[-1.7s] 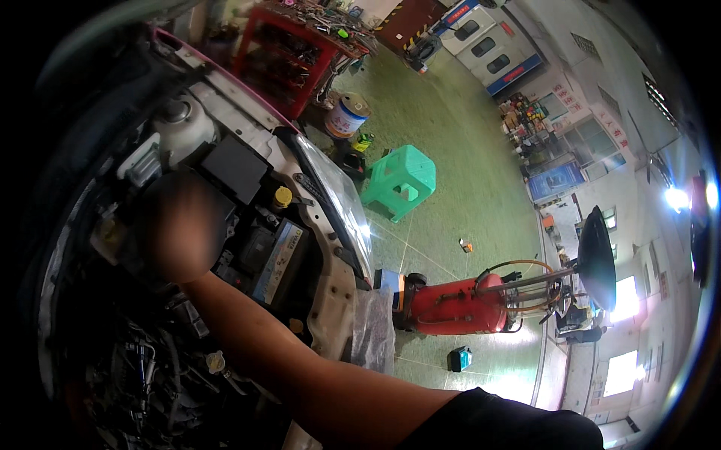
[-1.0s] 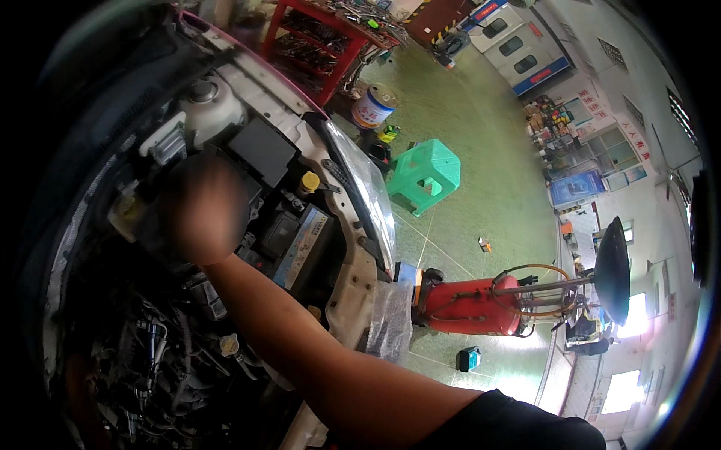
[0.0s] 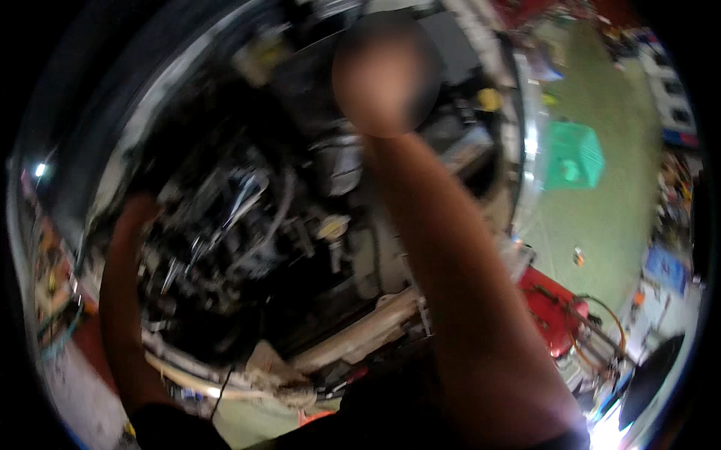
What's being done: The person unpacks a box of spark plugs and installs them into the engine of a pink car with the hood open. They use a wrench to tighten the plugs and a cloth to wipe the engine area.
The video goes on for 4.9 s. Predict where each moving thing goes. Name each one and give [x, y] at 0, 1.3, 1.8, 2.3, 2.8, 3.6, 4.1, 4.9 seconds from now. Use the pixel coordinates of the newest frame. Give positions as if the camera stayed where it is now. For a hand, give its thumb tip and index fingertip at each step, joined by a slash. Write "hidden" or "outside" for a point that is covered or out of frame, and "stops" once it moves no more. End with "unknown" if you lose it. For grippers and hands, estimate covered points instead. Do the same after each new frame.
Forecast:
left hand: [157, 210]/[151, 200] [162, 204]/[152, 202] [162, 216]/[156, 199] [163, 216]/[153, 204] [166, 207]/[154, 201] [167, 208]/[154, 207] [166, 211]/[158, 207] [168, 210]/[157, 213]
right hand: [352, 48]/[381, 37] [359, 45]/[388, 35] [355, 43]/[381, 32] [355, 43]/[382, 32] [354, 44]/[380, 32] [355, 45]/[386, 36] [360, 41]/[393, 34] [376, 43]/[376, 25]

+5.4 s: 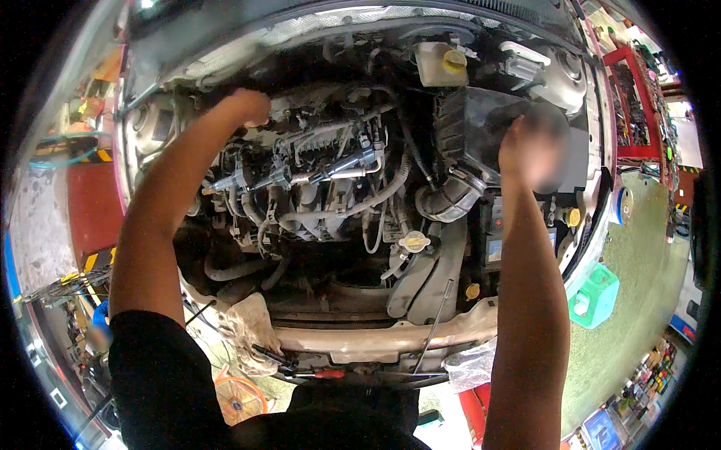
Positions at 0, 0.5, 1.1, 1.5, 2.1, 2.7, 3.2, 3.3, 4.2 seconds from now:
long metal spark plug socket tool: hidden hidden hidden [270, 100] [268, 100] [247, 112] [275, 99] [279, 103] [296, 112]
left hand: [253, 123]/[252, 116] [247, 121]/[244, 120] [241, 124]/[239, 122] [252, 120]/[259, 110] [244, 120]/[244, 117] [239, 96]/[228, 92] [263, 76]/[250, 79] [270, 79]/[254, 82] [283, 107]/[293, 99]

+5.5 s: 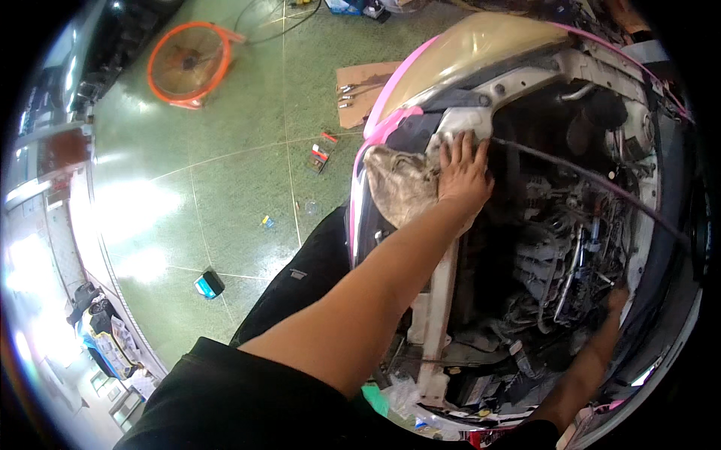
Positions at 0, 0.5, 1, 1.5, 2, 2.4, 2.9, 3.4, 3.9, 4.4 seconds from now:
long metal spark plug socket tool: [604, 282] [588, 270] [586, 270] [589, 275] [587, 271] [588, 274] [586, 265] [582, 263] [588, 250] [586, 258]
left hand: [491, 176]/[485, 139] [479, 178]/[472, 139] [478, 178]/[473, 138] [486, 177]/[481, 137] [480, 176]/[476, 138] [484, 178]/[479, 138] [474, 176]/[467, 138] [467, 173]/[461, 134] [469, 159]/[461, 120] [467, 173]/[459, 136]
right hand: [618, 280]/[621, 276] [597, 270]/[594, 270] [595, 270]/[593, 267] [596, 272]/[601, 267] [595, 270]/[598, 264] [594, 274]/[598, 271] [597, 266]/[595, 264] [591, 262]/[589, 265] [595, 254]/[590, 263] [590, 264]/[588, 265]

